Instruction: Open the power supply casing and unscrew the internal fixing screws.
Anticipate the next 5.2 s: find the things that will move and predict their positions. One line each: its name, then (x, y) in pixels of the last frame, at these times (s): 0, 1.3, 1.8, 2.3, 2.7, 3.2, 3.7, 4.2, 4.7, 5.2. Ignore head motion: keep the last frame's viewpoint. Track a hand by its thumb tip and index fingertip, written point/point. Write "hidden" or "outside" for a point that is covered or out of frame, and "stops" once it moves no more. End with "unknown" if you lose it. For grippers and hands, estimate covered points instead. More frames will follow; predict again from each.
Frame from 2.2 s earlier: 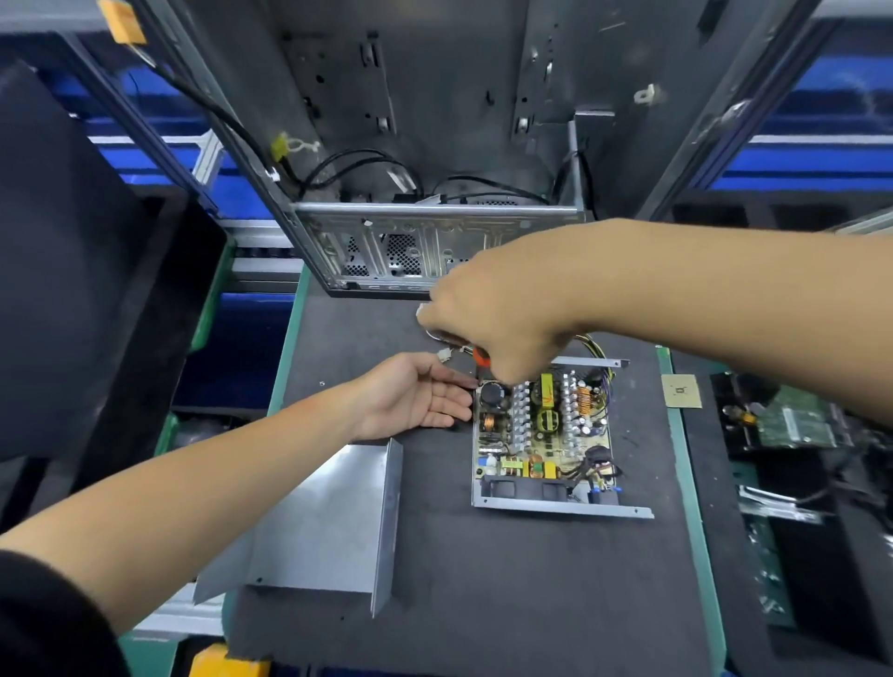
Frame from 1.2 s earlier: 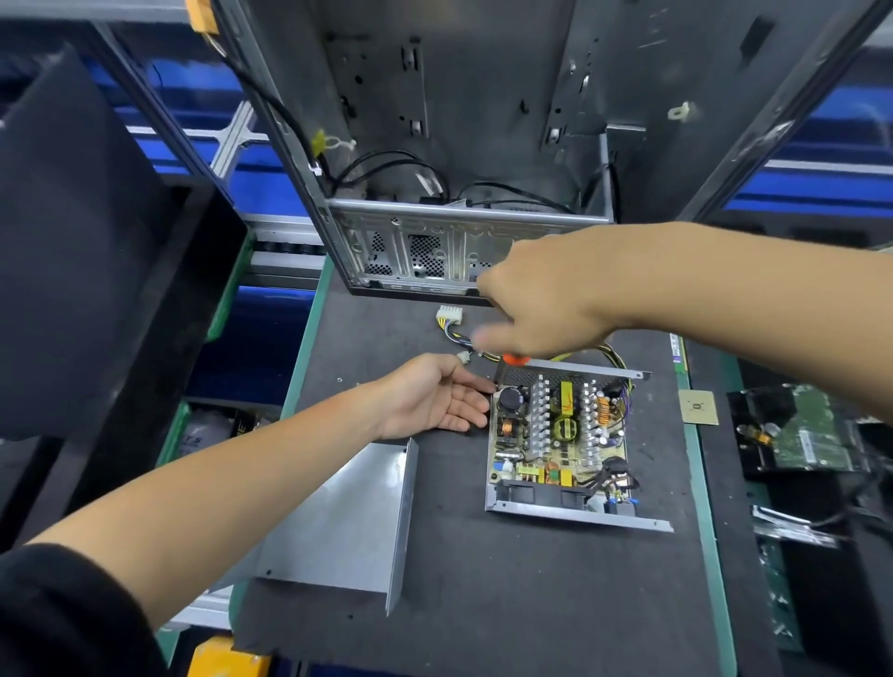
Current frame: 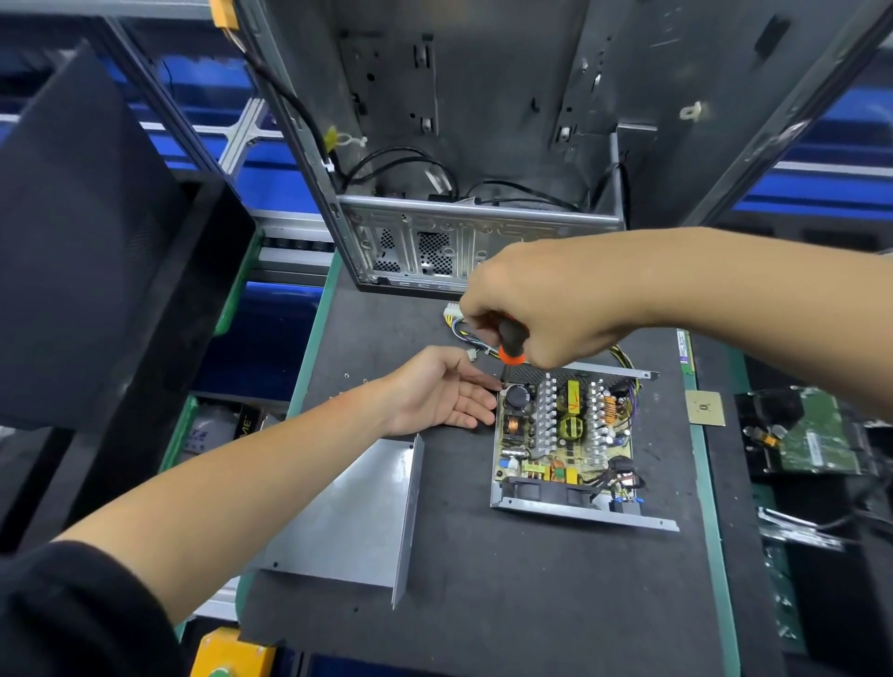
left hand: (472, 376)/(496, 391) (475, 380)/(500, 391) (475, 381)/(499, 391) (474, 385)/(499, 392) (475, 385)/(500, 392) (473, 387)/(500, 393) (475, 388)/(501, 393) stops
right hand: (520, 340)/(500, 345) (512, 328)/(522, 327) (514, 335)/(509, 333) (528, 331)/(506, 336) (502, 328)/(509, 321) (528, 337)/(501, 342) (514, 352)/(503, 333) (474, 321)/(521, 313) (494, 333)/(505, 319) (526, 336)/(515, 332)

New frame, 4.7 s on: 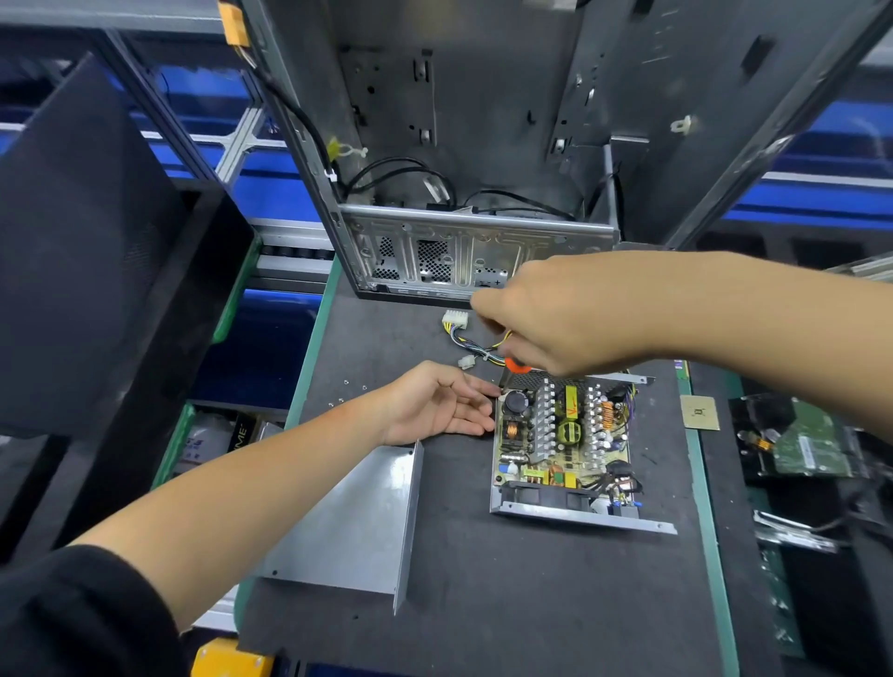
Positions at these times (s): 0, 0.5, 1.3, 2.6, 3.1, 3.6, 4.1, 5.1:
orange and black screwdriver: (516, 363) (524, 352) (533, 351) (540, 354) stops
left hand: (473, 396)/(501, 397) (473, 400)/(501, 397) (476, 401)/(502, 398) (476, 399)/(503, 396) (500, 392)/(503, 393) stops
right hand: (493, 339)/(504, 325) (525, 342)/(515, 337) (516, 370)/(534, 329) (547, 374)/(539, 337) (572, 340)/(538, 346) (560, 350)/(539, 345) (556, 356)/(551, 351) (539, 372)/(537, 353)

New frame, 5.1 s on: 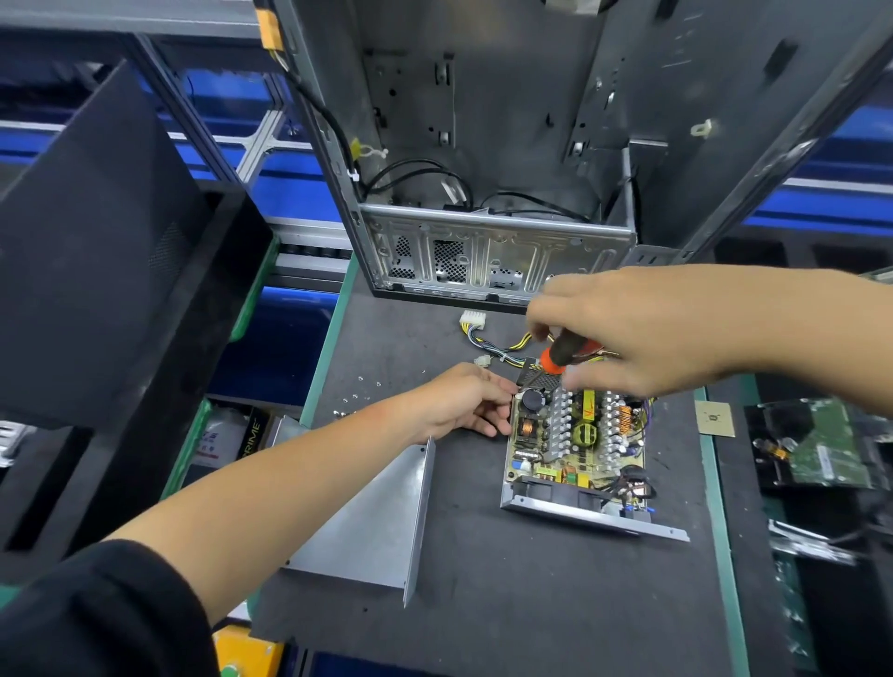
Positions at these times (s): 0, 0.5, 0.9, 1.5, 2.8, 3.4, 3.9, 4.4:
orange and black screwdriver: (557, 356) (554, 346) (550, 350) (550, 351) (689, 305) (772, 375) (785, 416) (801, 417)
yellow and black cable bundle with white connector: (497, 352) (497, 352) (497, 352) (497, 352) (497, 352) (535, 338) (563, 354) (591, 297)
left hand: (507, 397)/(515, 391) (506, 397)/(516, 391) (507, 397)/(517, 392) (509, 397)/(516, 392) (518, 378)/(506, 381) (523, 334)/(538, 346) (687, 390)/(635, 370) (691, 389)/(691, 384)
right hand: (553, 371)/(551, 353) (539, 362)/(553, 334) (561, 361)/(542, 342) (586, 347)/(555, 354) (681, 295)/(692, 271) (769, 334)/(785, 324) (764, 372)/(804, 366) (783, 374)/(817, 367)

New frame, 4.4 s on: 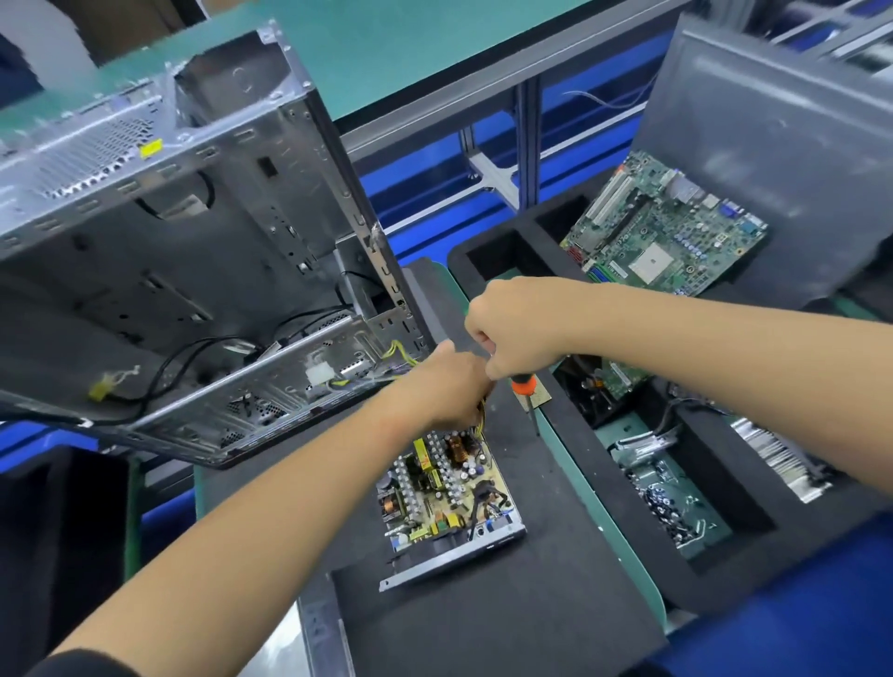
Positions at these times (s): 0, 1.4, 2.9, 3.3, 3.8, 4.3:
orange and black screwdriver: (523, 382) (465, 402) (455, 397) (454, 400) (453, 404) (451, 409)
yellow and black cable bundle with white connector: (391, 360) (344, 495) (357, 501) stops
left hand: (475, 396)/(473, 392) (438, 413)/(432, 403) (436, 428)/(431, 438) (430, 433)/(430, 441) (427, 433)/(435, 439) (424, 433)/(451, 418)
right hand: (496, 359)/(507, 343) (451, 376)/(468, 363) (449, 367)/(460, 358) (439, 372)/(451, 366) (433, 369)/(442, 364) (431, 361)/(432, 362)

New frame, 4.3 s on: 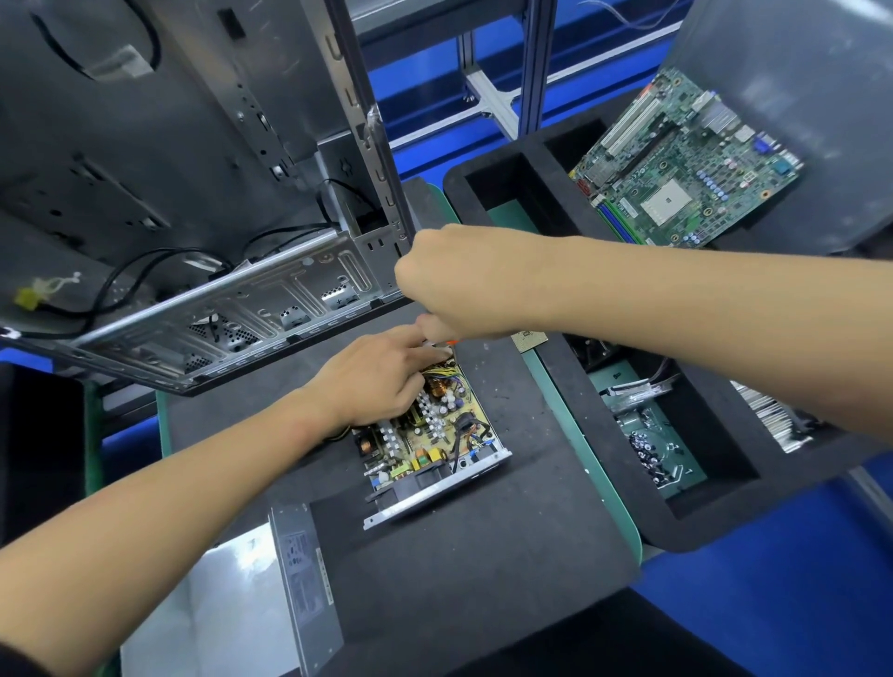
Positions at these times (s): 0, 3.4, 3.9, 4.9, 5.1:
right hand: (430, 286)/(430, 288) (408, 307)/(403, 294) (447, 318)/(423, 320) (393, 316)/(427, 288) (431, 308)/(421, 289)

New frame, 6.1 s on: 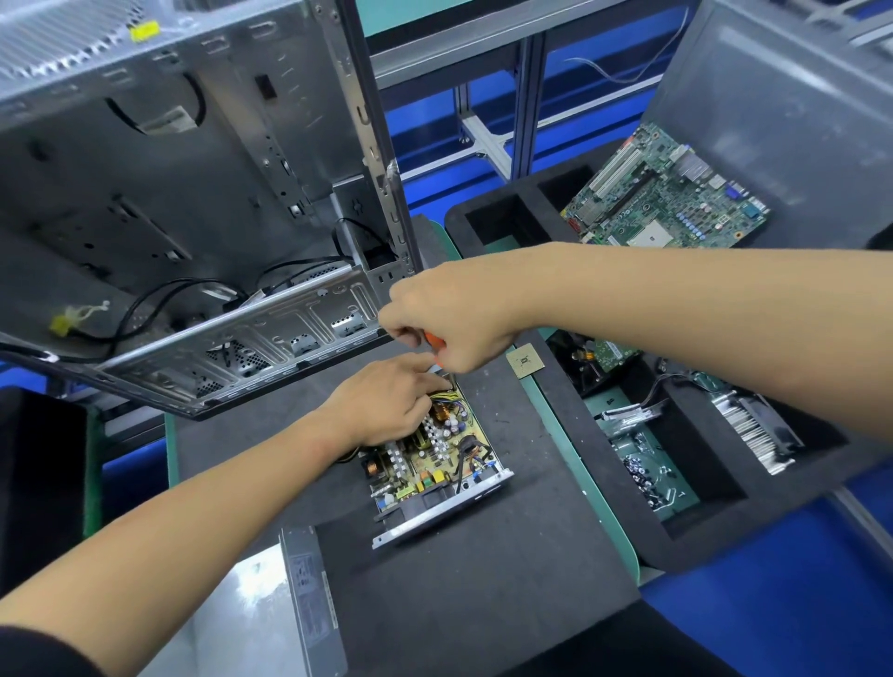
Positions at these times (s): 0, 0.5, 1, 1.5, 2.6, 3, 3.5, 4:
orange and black screwdriver: (437, 343) (458, 351) (457, 351) (453, 343) (463, 340) (475, 334) (451, 312) (264, 365)
open power supply unit with circuit board: (426, 451) (427, 450) (427, 451) (427, 451) (426, 451) (425, 451) (423, 454) (411, 462)
left hand: (423, 391)/(447, 382) (422, 390)/(446, 379) (422, 389)/(446, 380) (423, 390)/(446, 380) (425, 389)/(450, 377) (437, 390)/(447, 378) (447, 398)/(435, 402) (214, 401)/(220, 391)
right hand: (429, 353)/(421, 340) (418, 318)/(434, 306) (438, 313)/(441, 311) (457, 334)/(433, 329) (455, 331)/(467, 320) (459, 313)/(479, 313) (440, 279)/(451, 290) (277, 367)/(305, 356)

